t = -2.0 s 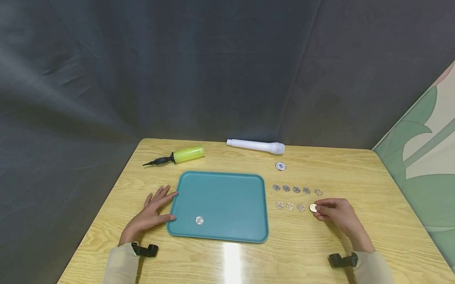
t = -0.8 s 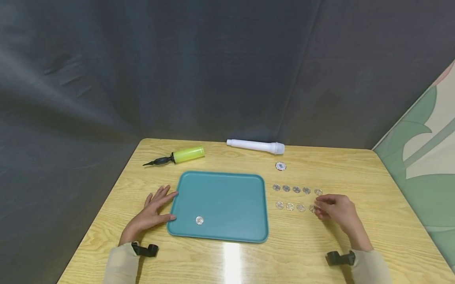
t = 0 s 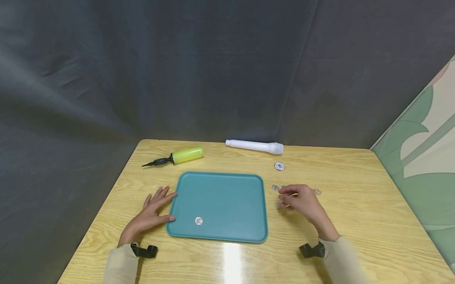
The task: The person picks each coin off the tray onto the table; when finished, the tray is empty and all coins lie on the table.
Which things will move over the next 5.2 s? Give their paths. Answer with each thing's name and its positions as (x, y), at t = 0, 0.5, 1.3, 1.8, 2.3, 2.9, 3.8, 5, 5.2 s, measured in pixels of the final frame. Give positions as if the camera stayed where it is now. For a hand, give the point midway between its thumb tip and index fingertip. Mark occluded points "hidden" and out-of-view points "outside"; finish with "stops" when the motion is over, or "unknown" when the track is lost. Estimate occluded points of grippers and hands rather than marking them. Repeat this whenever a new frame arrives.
right hand: (284, 195) (257, 198) (223, 209) (211, 215) (204, 220) (200, 223) (201, 223) stops

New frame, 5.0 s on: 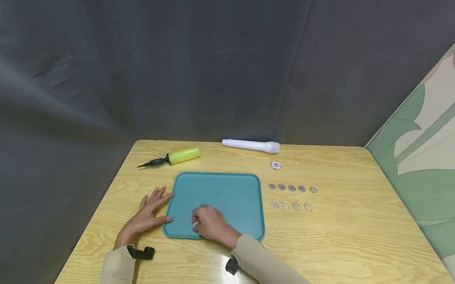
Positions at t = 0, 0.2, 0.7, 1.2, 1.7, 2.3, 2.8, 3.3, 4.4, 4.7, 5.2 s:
silver coin: (196, 226) (196, 227) (200, 225) (212, 213) (224, 206) (244, 202) (267, 197) (289, 195) (319, 201) (319, 204) (319, 207)
right hand: (201, 227) (200, 226) (203, 222) (215, 211) (229, 204) (250, 200) (274, 196) (297, 193) (324, 200) (326, 204) (328, 205)

